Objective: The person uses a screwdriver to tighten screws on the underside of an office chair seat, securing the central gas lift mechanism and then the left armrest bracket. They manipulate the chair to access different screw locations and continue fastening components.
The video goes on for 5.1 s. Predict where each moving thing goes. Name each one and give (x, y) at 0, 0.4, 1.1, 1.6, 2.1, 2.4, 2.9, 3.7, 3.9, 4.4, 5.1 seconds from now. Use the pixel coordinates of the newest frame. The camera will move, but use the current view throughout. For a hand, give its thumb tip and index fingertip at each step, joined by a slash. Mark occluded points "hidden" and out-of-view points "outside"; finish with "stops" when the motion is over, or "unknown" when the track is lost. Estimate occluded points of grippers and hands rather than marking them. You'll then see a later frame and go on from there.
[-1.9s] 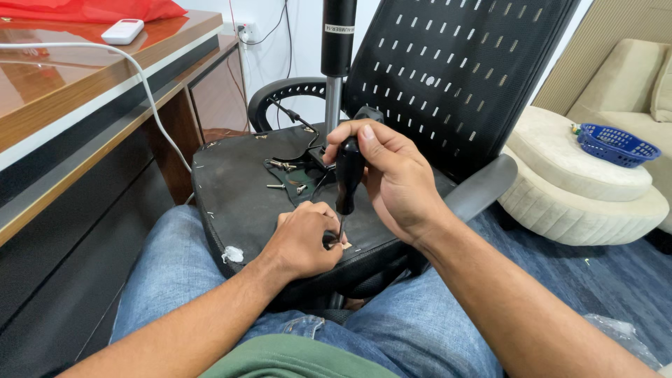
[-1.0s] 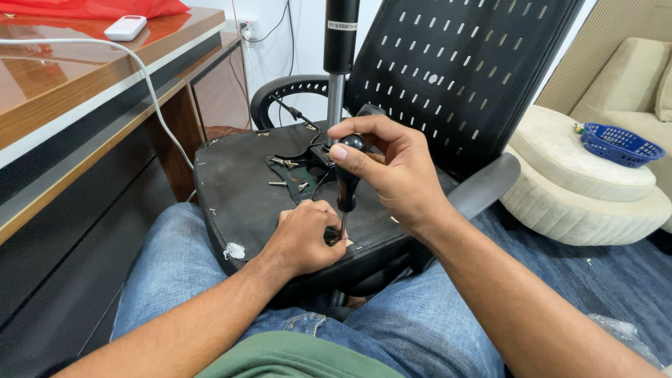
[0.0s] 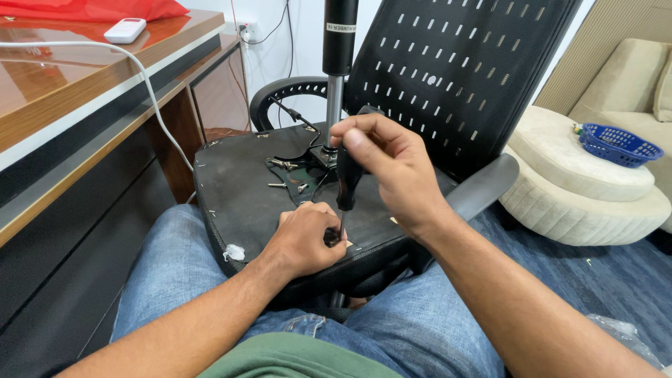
black-handled screwdriver: (346, 185) (351, 184) (351, 186) (348, 185) (350, 186) (347, 188) (340, 193) (331, 198) (338, 192) (335, 195) (342, 195)
left hand: (345, 247)/(336, 243) (343, 246)/(345, 237) (348, 243)/(351, 235) (349, 244)/(350, 236) stops
right hand: (348, 135)/(334, 132) (362, 135)/(342, 137) (354, 130)/(338, 141) (354, 137)/(333, 139) (358, 134)/(335, 136) (336, 148)/(328, 144) (328, 152)/(319, 149) (318, 162)/(302, 161) (343, 138)/(322, 155) (334, 148)/(313, 168) (325, 160)/(323, 162)

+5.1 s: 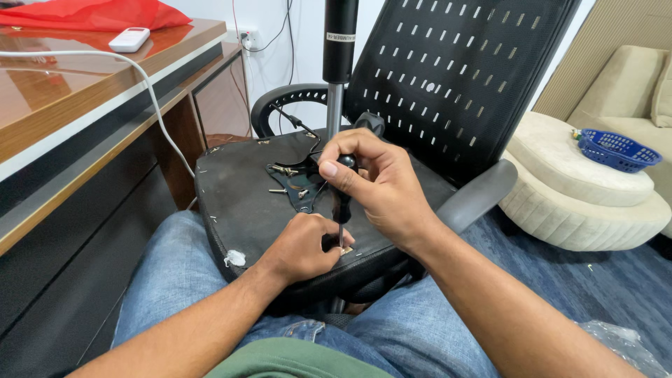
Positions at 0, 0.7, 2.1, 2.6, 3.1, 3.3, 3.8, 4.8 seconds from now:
black-handled screwdriver: (342, 198) (340, 198) (340, 202) (336, 208) (334, 209) (331, 210) (327, 211) (336, 207)
right hand: (325, 164)/(323, 166) (334, 163)/(318, 159) (323, 171)/(316, 163) (309, 185)/(308, 180) (312, 184)/(306, 180) (315, 180)/(299, 174) (311, 187)/(297, 177) (317, 182)/(311, 172)

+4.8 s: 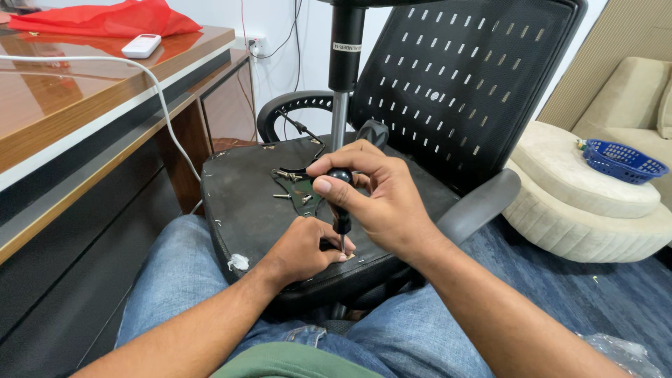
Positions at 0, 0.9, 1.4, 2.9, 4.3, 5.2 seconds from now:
black-handled screwdriver: (340, 210) (348, 200) (355, 202) (353, 199) (351, 200) (330, 214)
right hand: (322, 186)/(316, 176) (349, 160)/(330, 153) (360, 151)/(340, 154) (355, 164)/(342, 144) (339, 177)/(339, 159) (326, 183)/(299, 186)

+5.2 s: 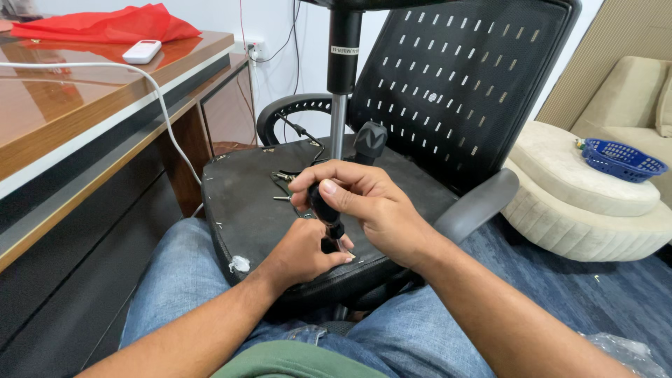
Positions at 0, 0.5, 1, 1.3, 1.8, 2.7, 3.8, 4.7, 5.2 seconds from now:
black-handled screwdriver: (329, 215) (338, 209) (380, 179) (381, 184) (374, 195) (376, 194) (382, 194) (439, 141) (436, 133)
black chair seat with gas lift: (315, 212) (315, 212) (315, 212) (315, 212) (315, 212) (315, 212) (313, 214) (333, 188) (336, 193)
left hand: (349, 258)/(346, 247) (348, 259)/(349, 252) (342, 260)/(342, 257) (342, 260)/(341, 258) (347, 255)/(343, 254) (307, 204)/(304, 200) (255, 229)/(248, 210) (349, 183)/(348, 177) (394, 192)/(392, 159)
right hand: (324, 184)/(298, 188) (320, 196)/(313, 168) (381, 141)/(376, 121) (380, 143)/(377, 125) (369, 156)/(363, 140) (370, 158)/(367, 140) (380, 154)/(375, 139) (445, 115)/(454, 99) (440, 109)/(450, 93)

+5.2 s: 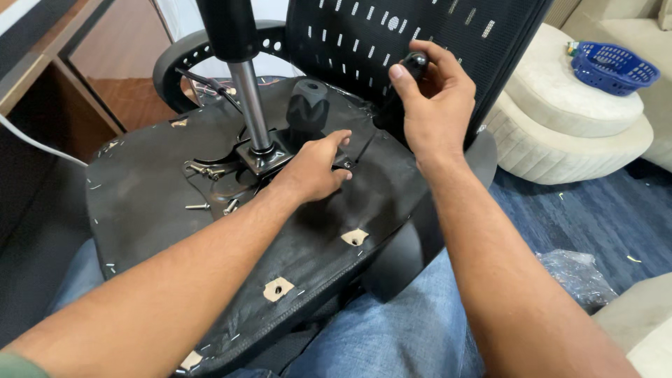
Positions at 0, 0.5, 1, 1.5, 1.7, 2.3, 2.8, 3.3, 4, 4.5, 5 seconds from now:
black-handled screwdriver: (392, 105) (370, 101) (373, 103) (362, 107) (364, 112) (360, 115) (376, 122) (382, 117) (382, 119) stops
black chair seat with gas lift: (257, 205) (258, 194) (258, 194) (258, 194) (258, 194) (266, 195) stops
left hand: (347, 178)/(345, 133) (348, 182)/(348, 144) (346, 189)/(348, 151) (346, 192)/(346, 156) (345, 191)/(346, 159) (344, 192)/(343, 151) (358, 182)/(350, 175) (360, 180)/(350, 172) (364, 177)/(358, 173) stops
right hand: (395, 69)/(409, 42) (368, 71)/(383, 43) (371, 74)/(390, 46) (362, 85)/(368, 51) (358, 77)/(372, 59) (358, 85)/(354, 63) (373, 81)/(378, 75) (404, 63)/(387, 71) (401, 69)/(385, 66) (383, 74)/(382, 66) (381, 75)/(384, 75)

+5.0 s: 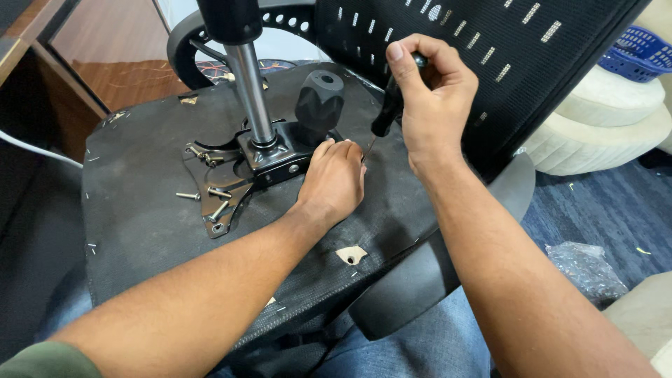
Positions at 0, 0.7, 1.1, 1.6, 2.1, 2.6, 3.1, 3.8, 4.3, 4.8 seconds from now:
right hand: (393, 50)/(395, 49) (427, 40)/(410, 62) (431, 31)/(412, 65) (419, 43)/(406, 52) (427, 33)/(398, 41) (398, 43)/(402, 26) (397, 43)/(399, 38) (387, 44)/(390, 41) (398, 34)/(393, 39) (413, 40)/(390, 41)

